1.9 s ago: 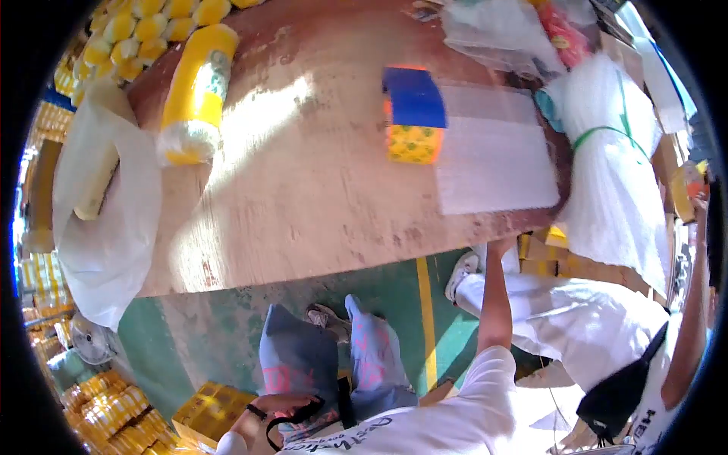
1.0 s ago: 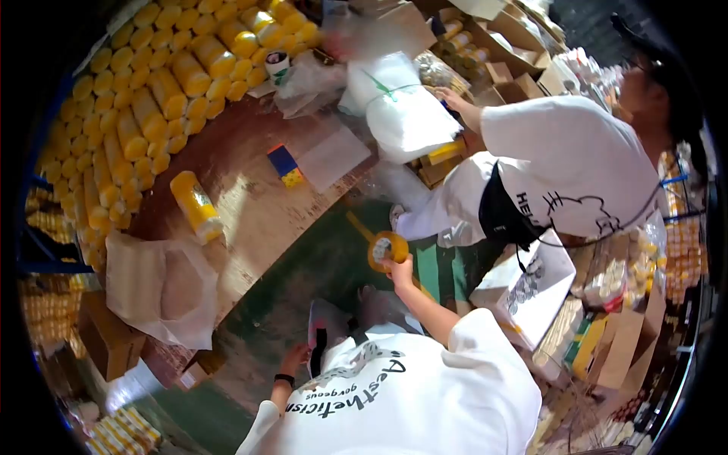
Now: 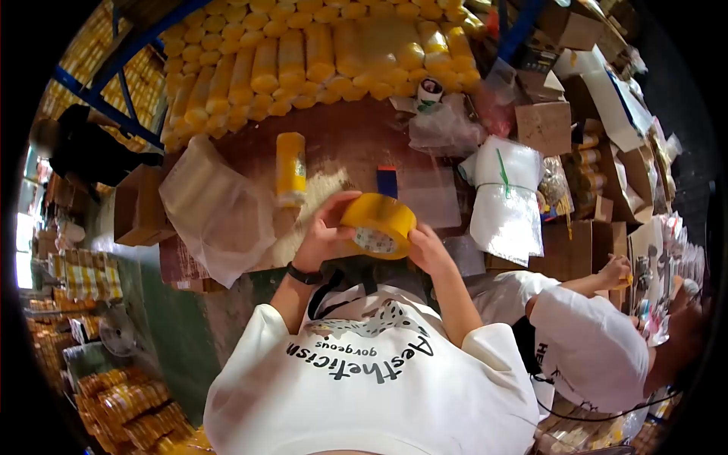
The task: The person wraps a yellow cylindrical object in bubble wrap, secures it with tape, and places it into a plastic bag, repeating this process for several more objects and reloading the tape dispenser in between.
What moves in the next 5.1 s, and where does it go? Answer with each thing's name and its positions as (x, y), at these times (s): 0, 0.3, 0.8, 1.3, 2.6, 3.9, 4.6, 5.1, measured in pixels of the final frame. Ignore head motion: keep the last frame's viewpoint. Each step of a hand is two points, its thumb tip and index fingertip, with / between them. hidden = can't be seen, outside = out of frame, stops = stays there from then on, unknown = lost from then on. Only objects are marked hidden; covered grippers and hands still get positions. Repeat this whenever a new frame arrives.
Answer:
full yellowish packing tape roll: (378, 225) (382, 195) (354, 170) (330, 197) hidden hidden hidden (336, 199)
blue and orange tape dispenser: (387, 181) (387, 181) (387, 183) (388, 184) (382, 172) (349, 194) (386, 150) (394, 167)
nearly empty yellow printed tape roll: hidden hidden hidden hidden (347, 177) (337, 166) (345, 152) (343, 132)
left hand: (357, 233)/(357, 194) (364, 207)/(362, 155) (341, 192)/(330, 147) (336, 212)/(333, 198) (326, 191)/(327, 163) (336, 214)/(346, 178) (338, 164)/(340, 146) (334, 145)/(337, 127)
right hand: (409, 231)/(390, 214) (401, 218)/(403, 193) (357, 196)/(361, 172) (384, 196)/(397, 190) (364, 185)/(380, 154) (341, 209)/(353, 177) (376, 148)/(398, 140) (395, 178)/(403, 156)

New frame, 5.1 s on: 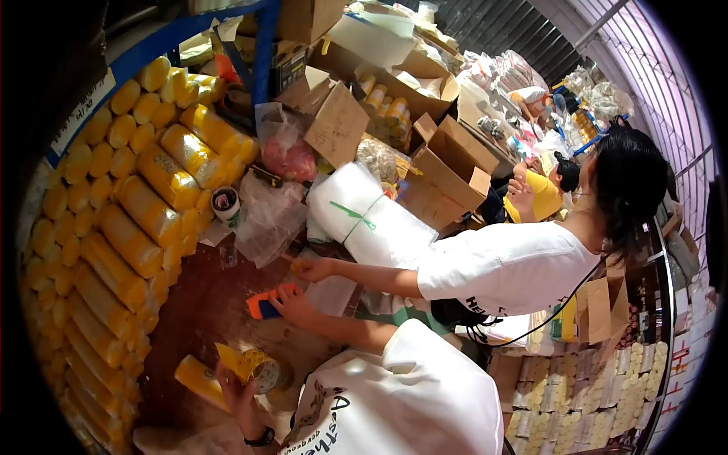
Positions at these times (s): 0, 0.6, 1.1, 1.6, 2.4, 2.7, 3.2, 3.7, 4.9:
full yellowish packing tape roll: (271, 374) (271, 374) (271, 374) (271, 374) (269, 369) (287, 400) outside outside (312, 446)
blue and orange tape dispenser: (273, 304) (288, 324) (282, 353) (282, 353) (278, 346) (302, 410) (302, 410) (302, 410) (289, 425)
nearly empty yellow printed tape roll: (240, 362) (255, 395) (272, 401) (274, 362) (261, 257) stops
left hand: (251, 380)/(225, 357) (268, 400)/(262, 394) (274, 449)/(274, 435) (272, 448)/(273, 437) (292, 378)/(281, 373) (271, 408)/(274, 400) outside outside (292, 454)/outside
right hand: (285, 312)/(271, 292) (283, 348)/(271, 327) (271, 395)/(268, 394) (272, 370)/(268, 357) (283, 336)/(270, 317) (295, 380)/(273, 367) (344, 452)/(322, 452) outside (295, 383)/(275, 390)

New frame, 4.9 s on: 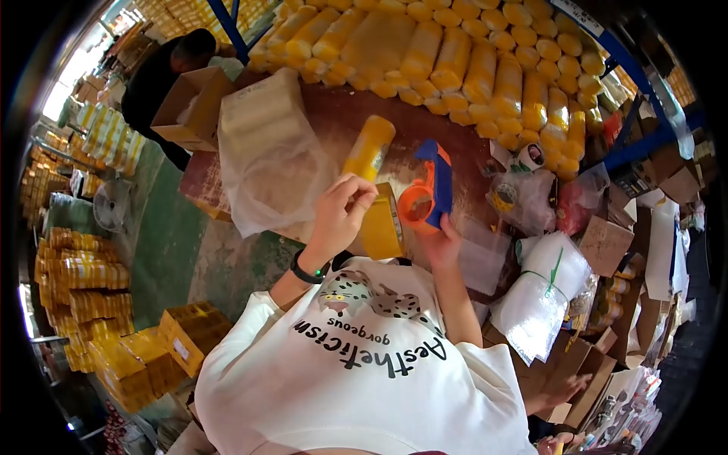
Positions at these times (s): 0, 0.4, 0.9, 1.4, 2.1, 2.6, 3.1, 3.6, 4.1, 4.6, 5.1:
full yellowish packing tape roll: (380, 222) (382, 218) (383, 227) (398, 222) (402, 241) (403, 242) (380, 219) (375, 225) (379, 229) (389, 230) (395, 254)
blue and orange tape dispenser: (428, 191) (420, 188) (418, 209) (414, 198) (408, 196) (408, 202) (360, 202) (349, 200) (363, 202) (372, 205) (370, 226)
left hand: (371, 195)/(369, 195) (391, 204)/(372, 171) (386, 221)/(369, 192) (394, 216)/(378, 194) (378, 211)/(368, 181) (379, 223)/(398, 213) (347, 198)/(372, 198) (325, 190)/(351, 180) (331, 187)/(370, 192) (361, 211)/(364, 206) (348, 211)/(335, 196)
right hand: (447, 213)/(431, 195) (419, 227)/(411, 200) (444, 206)/(428, 209) (410, 224)/(404, 216) (468, 222)/(419, 197) (465, 210)/(430, 192) (419, 197)/(397, 191) (384, 222)/(397, 196) (393, 208)/(394, 199) (418, 209)/(405, 201) (438, 222)/(405, 228)

